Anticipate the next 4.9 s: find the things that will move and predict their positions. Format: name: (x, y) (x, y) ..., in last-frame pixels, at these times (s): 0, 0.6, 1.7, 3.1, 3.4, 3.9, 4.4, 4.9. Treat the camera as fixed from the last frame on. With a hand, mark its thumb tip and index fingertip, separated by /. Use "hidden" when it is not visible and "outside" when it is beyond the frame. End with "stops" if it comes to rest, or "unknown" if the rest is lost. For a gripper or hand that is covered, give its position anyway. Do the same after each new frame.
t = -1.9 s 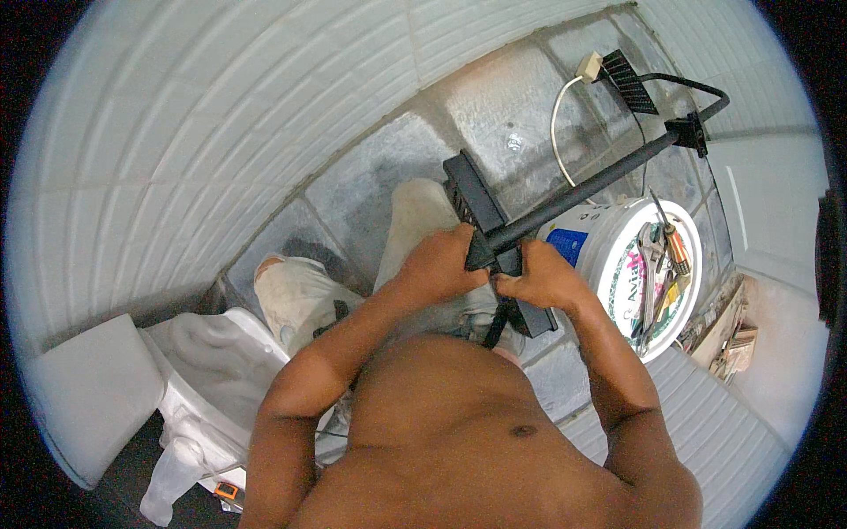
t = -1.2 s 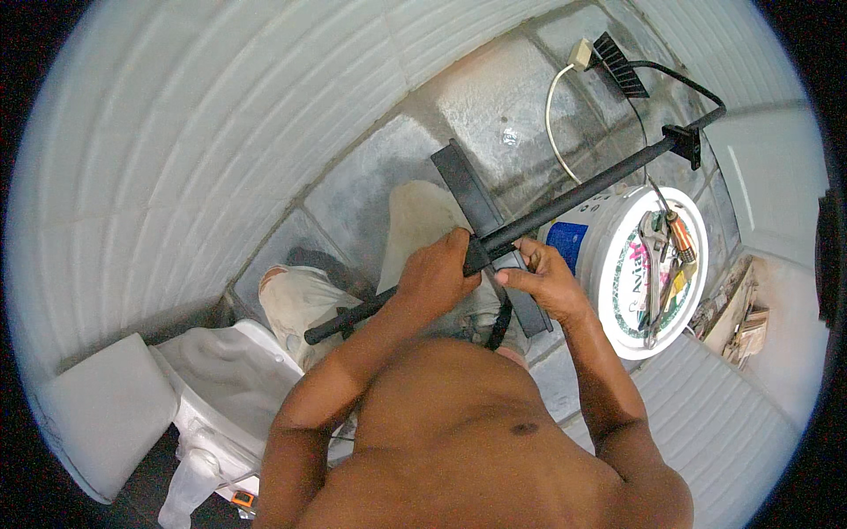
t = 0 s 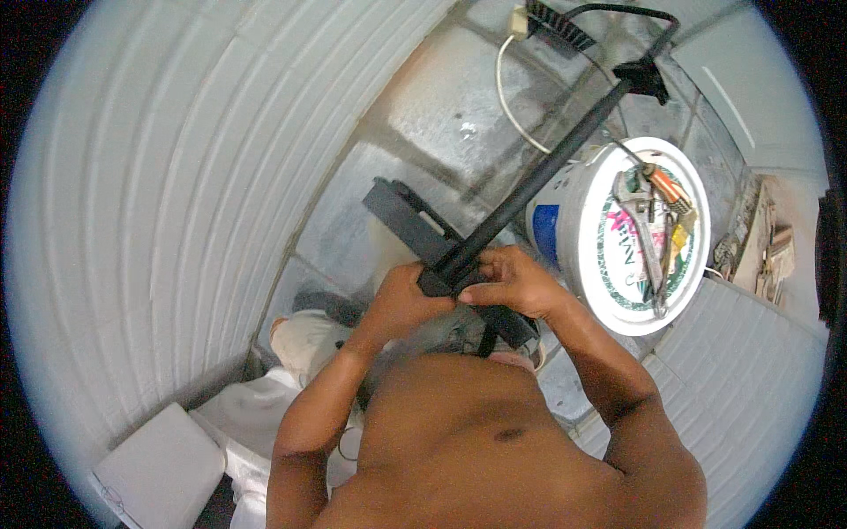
black shower riser pipe with square shower head: (513, 205) (469, 171) (435, 121) (426, 161) stops
dark gray plastic shower shelf tray: (453, 262) (438, 241) (426, 186) (415, 213) (409, 216) stops
left hand: (453, 301)/(440, 287) (448, 276)/(432, 261) (450, 218)/(430, 209) (428, 250)/(415, 250) (394, 278)/(375, 209) (393, 262)/(396, 197) (390, 256)/(391, 206) (392, 257)/(404, 198)
right hand: (464, 300)/(453, 274) (456, 273)/(440, 251) (462, 228)/(449, 184) (426, 271)/(447, 204) (427, 267)/(444, 205) (426, 267)/(442, 209) (428, 266)/(444, 210) (426, 271)/(438, 213)

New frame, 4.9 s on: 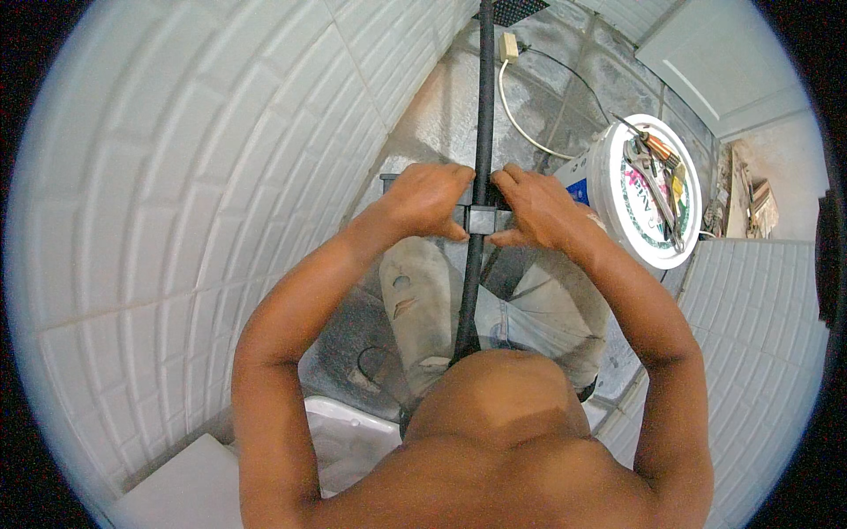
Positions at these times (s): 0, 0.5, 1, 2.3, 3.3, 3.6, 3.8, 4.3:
dark gray plastic shower shelf tray: (478, 196) (478, 198) (478, 198) (477, 208) (473, 222) stops
left hand: (460, 234)/(466, 179) (452, 198)/(456, 188) (459, 216)/(466, 179) (458, 241)/(466, 189) (458, 242)/(456, 212) (456, 241)/(455, 211) (457, 242)/(457, 210) (461, 240)/(469, 202)
right hand: (495, 240)/(500, 187) (482, 244)/(482, 207) (484, 246)/(484, 205) (492, 246)/(497, 191) (487, 247)/(498, 214) (488, 245)/(494, 209) (490, 246)/(490, 201) (485, 243)/(481, 203)

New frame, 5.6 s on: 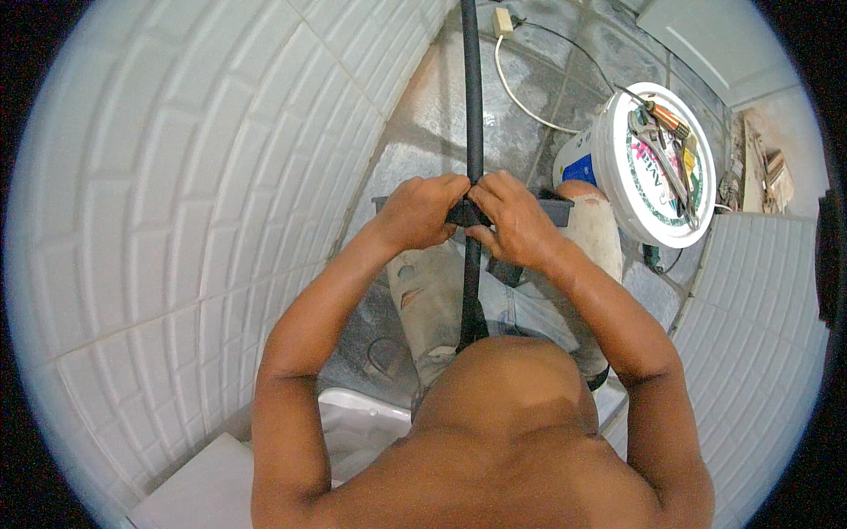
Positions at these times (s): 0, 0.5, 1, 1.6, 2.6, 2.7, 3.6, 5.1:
black shower riser pipe with square shower head: (475, 139) (474, 129) (474, 131) (475, 127) (475, 130) (475, 131) (474, 110) (471, 98)
dark gray plastic shower shelf tray: (472, 210) (473, 203) (472, 202) (471, 200) (472, 205) (473, 203) (472, 199) (469, 188)
left hand: (451, 222)/(458, 195) (456, 202)/(455, 176) (444, 210)/(452, 192) (470, 217)/(475, 220) (438, 188)/(490, 212) (441, 189)/(491, 212) (481, 203)/(482, 221) (475, 194)/(473, 210)
right hand: (475, 233)/(472, 192) (481, 230)/(477, 175) (506, 222)/(491, 182) (475, 199)/(476, 181) (472, 226)/(473, 196) (477, 222)/(475, 193) (498, 212)/(464, 140) (498, 205)/(461, 149)

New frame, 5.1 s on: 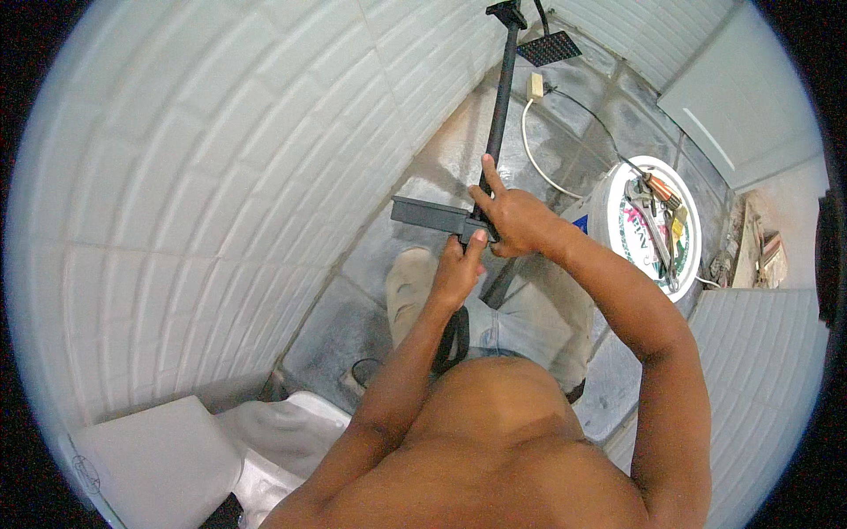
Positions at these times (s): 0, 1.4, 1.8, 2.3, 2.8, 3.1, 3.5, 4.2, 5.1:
black shower riser pipe with square shower head: (494, 148) (501, 164) (502, 159) (508, 167) (514, 165) (513, 165) (511, 163) (513, 166) (532, 157)
dark gray plastic shower shelf tray: (476, 225) (485, 218) (485, 214) (496, 191) (498, 208) (495, 208) (494, 210) (494, 211) (520, 199)
left hand: (481, 230)/(476, 246) (486, 230)/(483, 242) (492, 226)/(481, 241) (499, 235)/(488, 241) (499, 238)/(489, 234) (497, 239)/(483, 224) (496, 234)/(479, 232) (493, 234)/(491, 250) (521, 217)/(518, 225)
right hand: (499, 244)/(477, 190) (503, 241)/(505, 198) (504, 239)/(508, 210) (512, 221)/(512, 194) (516, 233)/(516, 205) (514, 234)/(515, 208) (511, 234)/(514, 210) (513, 240)/(520, 212) (542, 222)/(544, 198)

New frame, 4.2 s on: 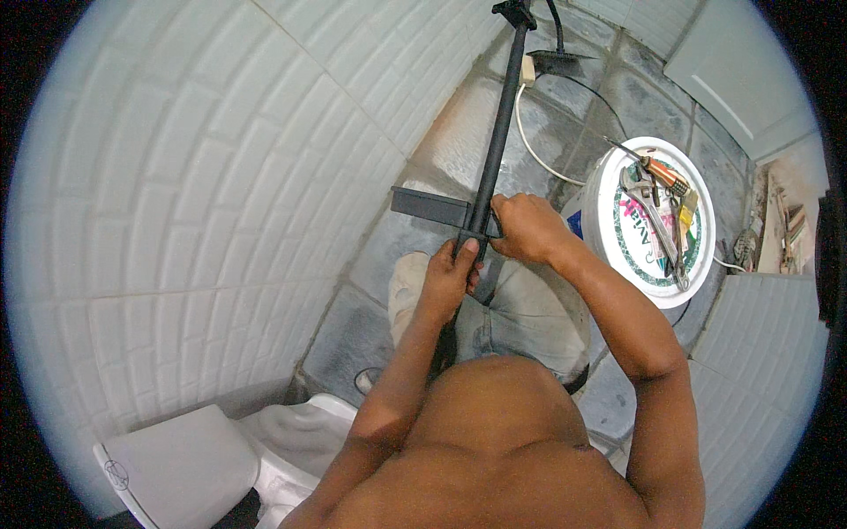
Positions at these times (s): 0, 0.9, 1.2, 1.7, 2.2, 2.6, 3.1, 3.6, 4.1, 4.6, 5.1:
black shower riser pipe with square shower head: (491, 167) (513, 153) (514, 164) stops
dark gray plastic shower shelf tray: (476, 216) (506, 199) (504, 208) (501, 207) (499, 209) (500, 210) (499, 213) (498, 209) stops
left hand: (474, 242)/(477, 256) (505, 220)/(506, 226) (504, 227)/(506, 237) (504, 225)/(501, 237) (475, 239)/(483, 187) (477, 246)/(482, 205) (478, 246)/(482, 205) (478, 242)/(472, 189) (501, 233)/(505, 238) stops
right hand: (499, 244)/(505, 214) (530, 222)/(532, 196) (523, 237)/(528, 204) (502, 258)/(526, 203) (501, 257)/(525, 206) (503, 258)/(525, 207) (517, 240)/(533, 214) (502, 242)/(531, 214) (519, 212)/(534, 210) (512, 238)/(539, 212) (504, 260)/(527, 202)

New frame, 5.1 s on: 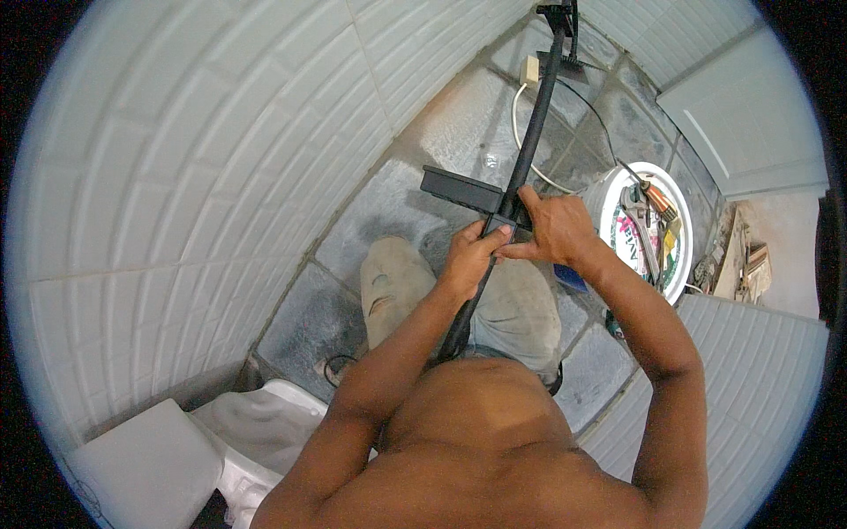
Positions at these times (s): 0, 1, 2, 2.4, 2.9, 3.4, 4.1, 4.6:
black shower riser pipe with square shower head: (524, 161) (533, 159) (537, 152) (537, 148) (538, 155) (536, 164) (520, 161) (520, 158)
left hand: (507, 227)/(509, 233) (515, 231)/(515, 229) (523, 239)/(522, 228) (522, 230)/(523, 228) (519, 231)/(521, 239) (521, 232)/(511, 247) (496, 243)/(496, 261) (494, 239)/(495, 249)
right hand: (503, 258)/(531, 203) (510, 257)/(511, 185) (516, 254)/(510, 193) (499, 204)/(507, 195) (502, 204)/(516, 214) (499, 209)/(506, 218) (516, 189)/(516, 204) (515, 204)/(516, 205)

